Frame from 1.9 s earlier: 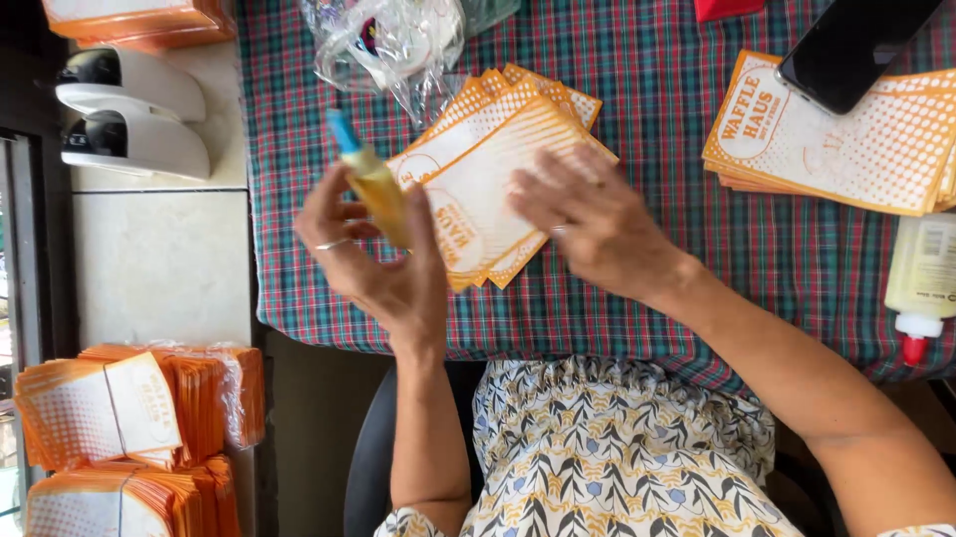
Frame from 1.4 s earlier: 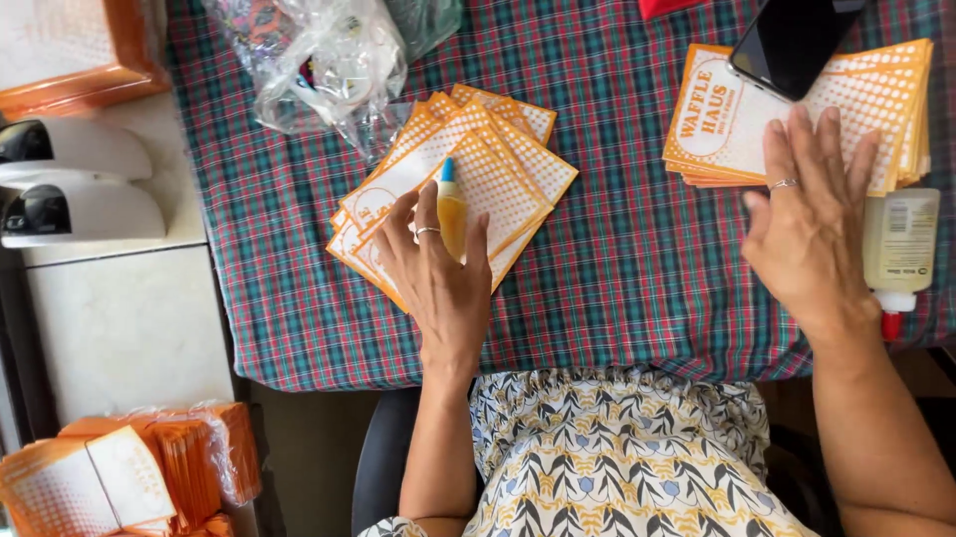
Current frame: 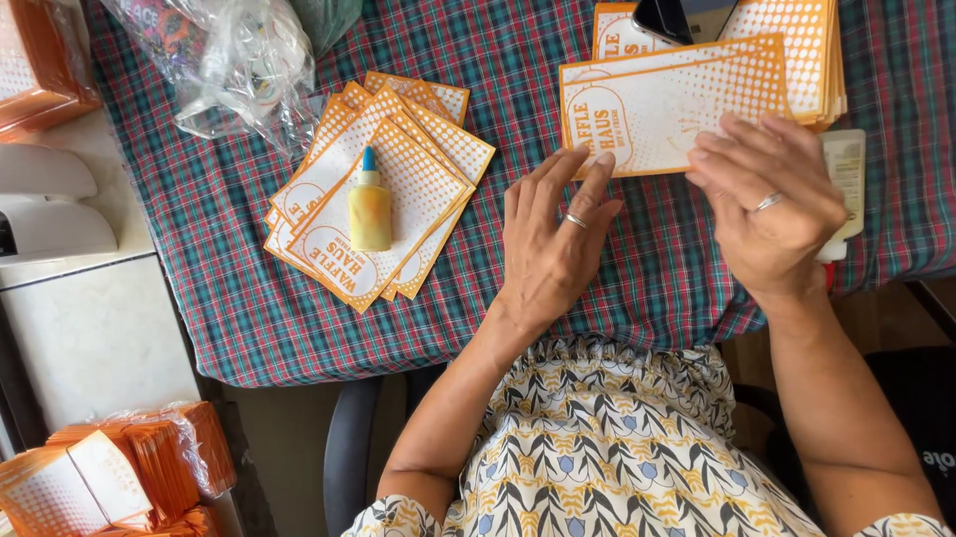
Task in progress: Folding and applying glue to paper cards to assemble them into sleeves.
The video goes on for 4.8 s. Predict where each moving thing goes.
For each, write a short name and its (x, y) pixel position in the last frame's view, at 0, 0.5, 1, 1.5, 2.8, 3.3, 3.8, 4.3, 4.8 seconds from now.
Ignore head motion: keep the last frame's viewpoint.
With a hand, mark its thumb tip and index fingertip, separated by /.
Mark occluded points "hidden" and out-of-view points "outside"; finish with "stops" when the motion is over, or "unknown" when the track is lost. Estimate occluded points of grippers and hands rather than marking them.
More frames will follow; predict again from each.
orange and white Waffle Haus card: (675, 104) (853, 69) (835, 105) (616, 225) (578, 219) (567, 224) stops
orange and white Waffle Haus card: (672, 113) (673, 107) (679, 86) (678, 101) stops
left hand: (617, 200)/(609, 161) (660, 183)/(693, 99) (681, 152)/(692, 92) (508, 138)/(509, 111) (640, 309)/(643, 299) (593, 254)/(611, 218) (611, 228)/(637, 190) (638, 240)/(635, 190) (646, 273)/(637, 188)
right hand: (687, 154)/(696, 156) (950, 162)/(946, 138) (935, 180)/(936, 170) (616, 280)/(602, 273) (634, 246)/(611, 235) (657, 255)/(652, 235) (655, 249)/(658, 234) (664, 255)/(663, 263) (660, 253)/(669, 237)

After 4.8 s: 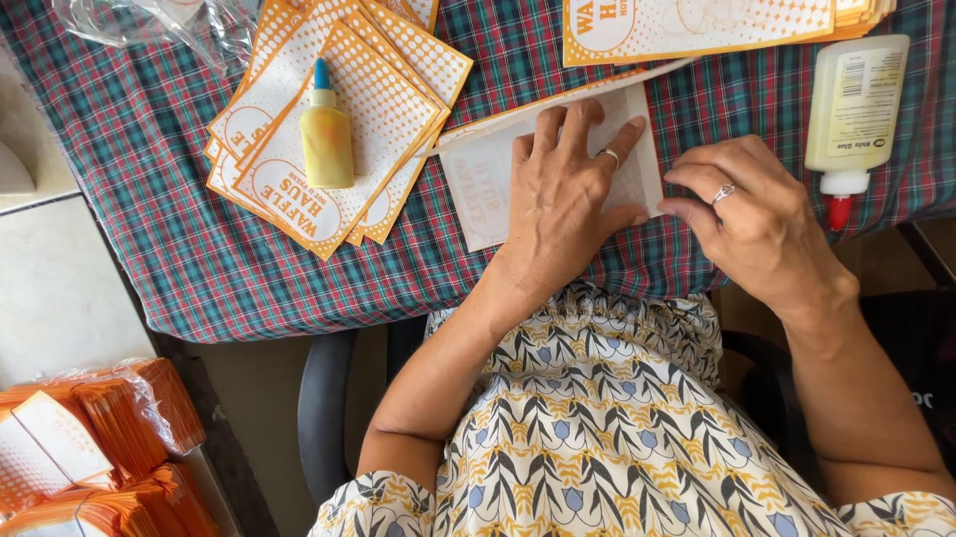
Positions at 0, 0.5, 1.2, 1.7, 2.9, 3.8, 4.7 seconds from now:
large red-tipped glue bottle: (854, 113) (847, 115) (778, 93) (752, 56) (751, 179) (561, 204) (755, 104)
orange and white Waffle Haus card: (550, 161) (549, 159) (547, 158) (545, 162) (542, 154) (543, 142) (543, 158)
left hand: (642, 218)/(637, 118) (617, 232)/(607, 138) (620, 200)/(594, 87) (628, 233)/(592, 92) (593, 208)/(594, 99) (567, 142)/(595, 121) (512, 244)/(514, 232)
right hand: (660, 195)/(671, 175) (837, 120)/(908, 68) (727, 118)/(824, 68) (708, 72)/(796, 45) (712, 197)/(787, 181) (554, 229)/(586, 187) (707, 142)/(705, 163)

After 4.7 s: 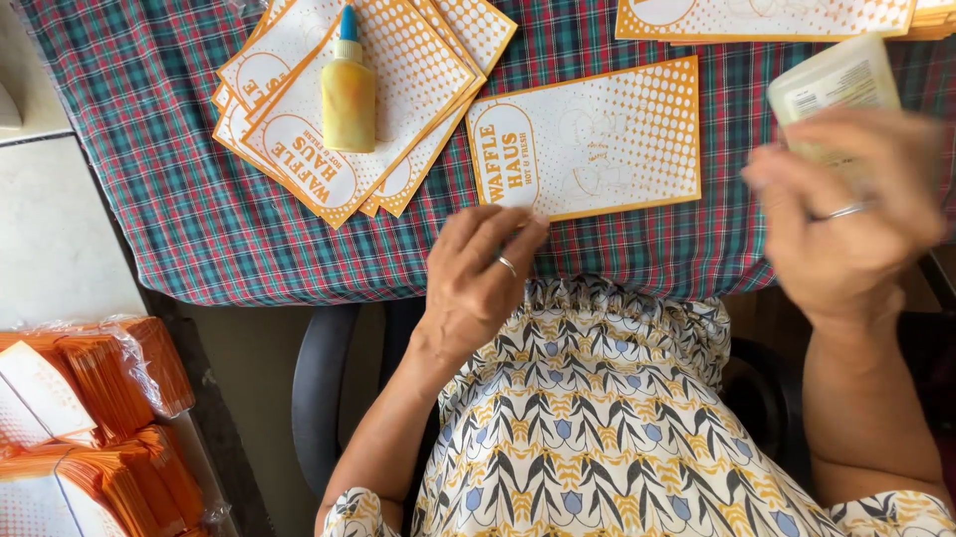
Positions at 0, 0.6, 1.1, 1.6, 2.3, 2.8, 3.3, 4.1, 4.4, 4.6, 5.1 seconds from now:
small blue-tipped glue bottle: (348, 95) (348, 95) (348, 95) (348, 95) (348, 95) (348, 95) (348, 95) (348, 83) (231, 75) (157, 92) (325, 103)
orange and white Waffle Haus card: (586, 142) (584, 141) (583, 142) (584, 142) (582, 145) (589, 140) (588, 142) (540, 268) (498, 117) (363, 93) (333, 83)
orange and white Waffle Haus card: (762, 12) (762, 12) (762, 12) (762, 12) (762, 12) (762, 12) (762, 12) (762, 12) (762, 12) (762, 12) outside
left hand: (540, 231)/(545, 219) (519, 226)/(532, 212) (519, 228)/(528, 215) (517, 229)/(526, 215) (553, 220)/(523, 225) (616, 119)/(618, 60) (596, 185)/(481, 93) (381, 97)/(306, 58) (257, 70)/(157, 40) (186, 84)/(68, 68) (488, 113)/(419, 38)
right hand: (766, 140)/(760, 162) (673, 185)/(671, 185) (672, 185)/(674, 188) (670, 182)/(679, 183) (689, 204)/(681, 71) (689, 200)/(680, 72) (702, 200)/(682, 71) (618, 263)/(563, 264) (616, 83)/(561, 78) (405, 116)/(374, 100) (713, 59)/outside

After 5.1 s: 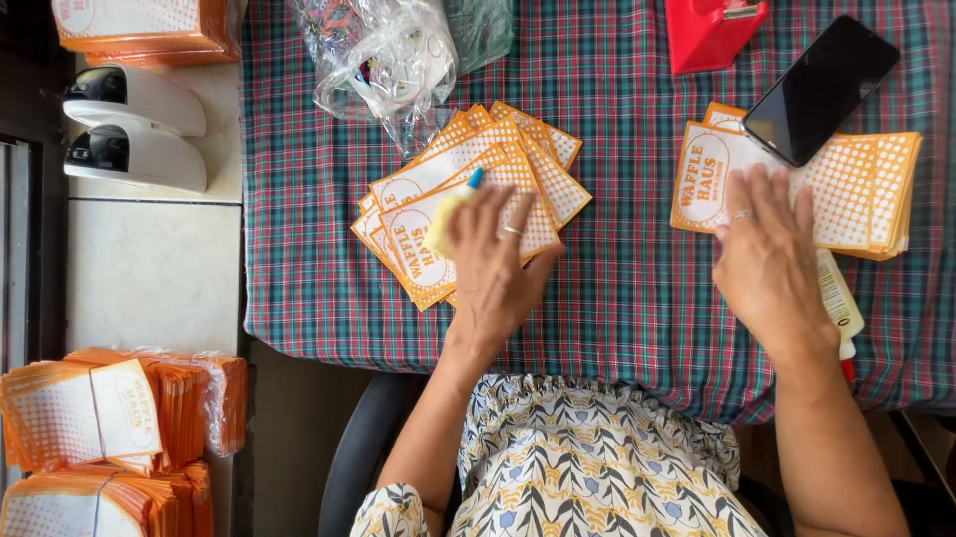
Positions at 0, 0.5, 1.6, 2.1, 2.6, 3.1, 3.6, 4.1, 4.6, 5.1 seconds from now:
large red-tipped glue bottle: (834, 298) (834, 298) (834, 298) (834, 298) (816, 284) (849, 274) (810, 259) (803, 305) (777, 333) (631, 339)
orange and white Waffle Haus card: (774, 185) (708, 203) (644, 265) (643, 275) (632, 275) (626, 269) (626, 269) (623, 271) (624, 277) (632, 283)
left hand: (562, 244)/(532, 193) (528, 218)/(533, 183) (629, 313)/(627, 306) (636, 295)/(628, 288) (647, 310)/(676, 281) (670, 298)/(677, 229) (676, 315)/(678, 231) (673, 315)/(675, 234) (665, 287)/(636, 282) (674, 265)/(650, 297)
right hand: (727, 237)/(739, 173) (700, 237)/(672, 212) (765, 304)/(745, 280) (743, 309)/(712, 301) (812, 297)/(858, 253) (810, 285)/(882, 274) (771, 262)/(838, 249) (764, 312)/(819, 300) (744, 337)/(798, 334) (605, 341)/(634, 319)

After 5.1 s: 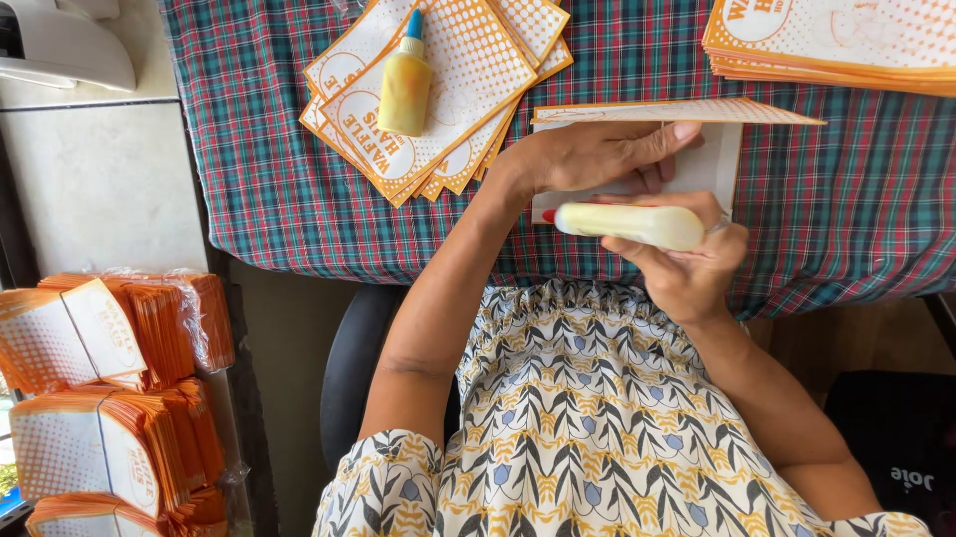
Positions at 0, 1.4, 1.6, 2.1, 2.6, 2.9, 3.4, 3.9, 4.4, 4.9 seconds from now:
small blue-tipped glue bottle: (405, 85) (405, 85) (405, 85) (405, 85) (405, 85) (405, 85) (405, 85) (405, 85) (296, 41) (446, 72)
large red-tipped glue bottle: (630, 224) (901, 171) stops
orange and white Waffle Haus card: (636, 161) (641, 154) (642, 154) (642, 154) (639, 155) (640, 160) (630, 159) (645, 161) (536, 130) (464, 84)
left hand: (691, 130)/(661, 183) (563, 221)/(584, 200) (563, 220)/(584, 199) (569, 218)/(583, 197) (607, 195)/(584, 193) (704, 166)/(707, 104) (560, 145)/(533, 97) (469, 83)/(433, 57) (312, 63)/(264, 35) (457, 100)/(428, 62)
right hand: (605, 238)/(640, 209) (719, 211)/(714, 208) (719, 210)/(714, 207) (716, 215)/(712, 210) (722, 231)/(732, 115) (732, 226)/(733, 116) (720, 226)/(733, 112) (617, 292)/(639, 164) (621, 134)/(551, 129) (683, 105)/outside

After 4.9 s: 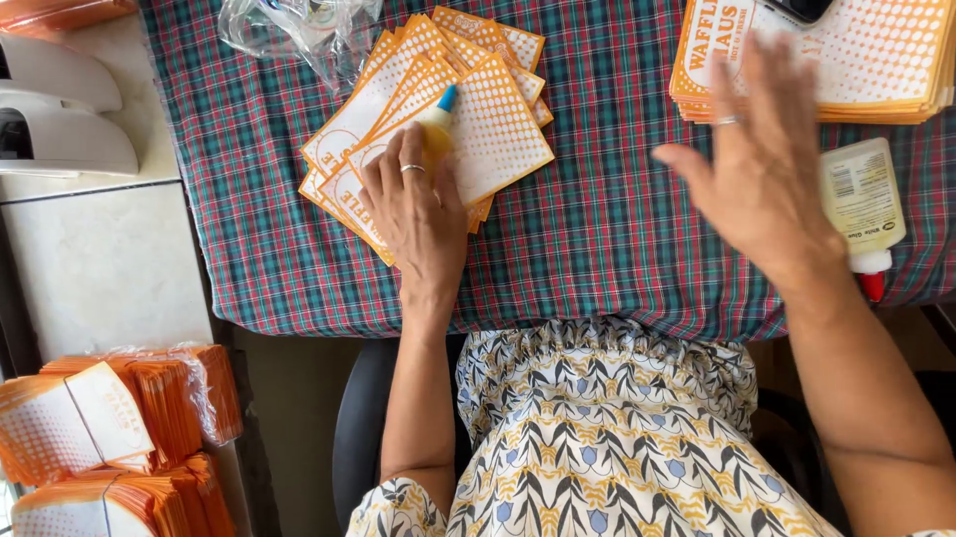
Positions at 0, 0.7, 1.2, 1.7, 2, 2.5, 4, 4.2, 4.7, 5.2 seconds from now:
large red-tipped glue bottle: (860, 203) (860, 203) (860, 203) (860, 203) (853, 195) (878, 173) (785, 242) (732, 254) (610, 271) (855, 212)
orange and white Waffle Haus card: (810, 45) (615, 201) (615, 203) (619, 209) (609, 209) (601, 205) (598, 193) (600, 196) stops
left hand: (442, 159)/(413, 129) (623, 277)/(622, 234) (613, 260)/(613, 256) (698, 288)/(687, 299) (658, 234)/(652, 210) (665, 236)/(645, 151) (653, 214)/(645, 184) (650, 197)/(656, 181) (641, 178)/(645, 208) (660, 135)/(582, 73)
right hand: (652, 152)/(717, 51) (739, 242)/(720, 207) (783, 220)/(774, 208) (721, 238)/(679, 224) (844, 215)/(899, 161) (832, 186)/(880, 149) (747, 254)/(811, 242) (701, 266)/(783, 250) (598, 284)/(619, 251) (850, 206)/(874, 158)

